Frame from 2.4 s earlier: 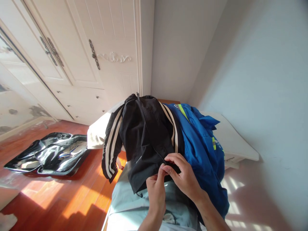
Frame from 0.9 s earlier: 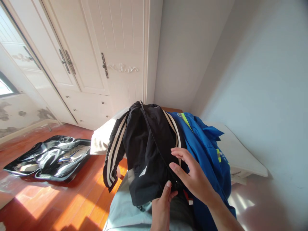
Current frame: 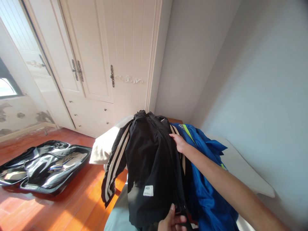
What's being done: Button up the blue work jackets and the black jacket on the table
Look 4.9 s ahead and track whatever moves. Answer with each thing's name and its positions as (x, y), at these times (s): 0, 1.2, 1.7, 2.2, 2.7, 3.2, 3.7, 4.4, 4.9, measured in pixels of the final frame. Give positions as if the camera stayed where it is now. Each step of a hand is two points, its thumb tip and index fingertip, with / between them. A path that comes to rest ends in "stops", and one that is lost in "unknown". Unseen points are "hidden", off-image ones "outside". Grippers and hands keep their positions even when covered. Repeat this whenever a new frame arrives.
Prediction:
black jacket with white sleeve stripes: (150, 164) (151, 167) (151, 167) (151, 167) (150, 153) (150, 144) (150, 151) stops
right hand: (167, 135)/(165, 138) (168, 142)/(166, 143) (168, 142)/(166, 143) (174, 129)/(173, 130) (169, 125)/(171, 123) (177, 112)/(176, 114) unknown

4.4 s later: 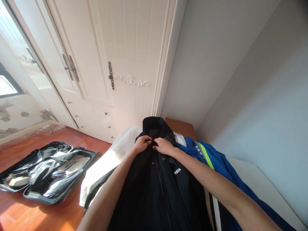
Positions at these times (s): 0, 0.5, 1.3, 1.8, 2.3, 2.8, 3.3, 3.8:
black jacket with white sleeve stripes: (156, 186) (156, 186) (153, 187) (158, 202) (163, 224) outside outside outside
left hand: (149, 141)/(152, 141) (152, 141)/(150, 138) (142, 135)/(140, 135) (140, 132)/(139, 136) outside outside unknown
right hand: (153, 147)/(154, 143) (151, 144)/(153, 143) (157, 203)/(158, 205) outside outside unknown

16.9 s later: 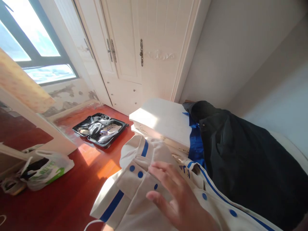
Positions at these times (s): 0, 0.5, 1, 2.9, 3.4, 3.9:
cream jacket with blue trim and snaps: hidden (171, 190) (185, 197) (174, 197) (179, 204) (179, 199)
right hand: (148, 196)/(148, 169) (191, 154)/(187, 149) (197, 167)/(197, 170) unknown

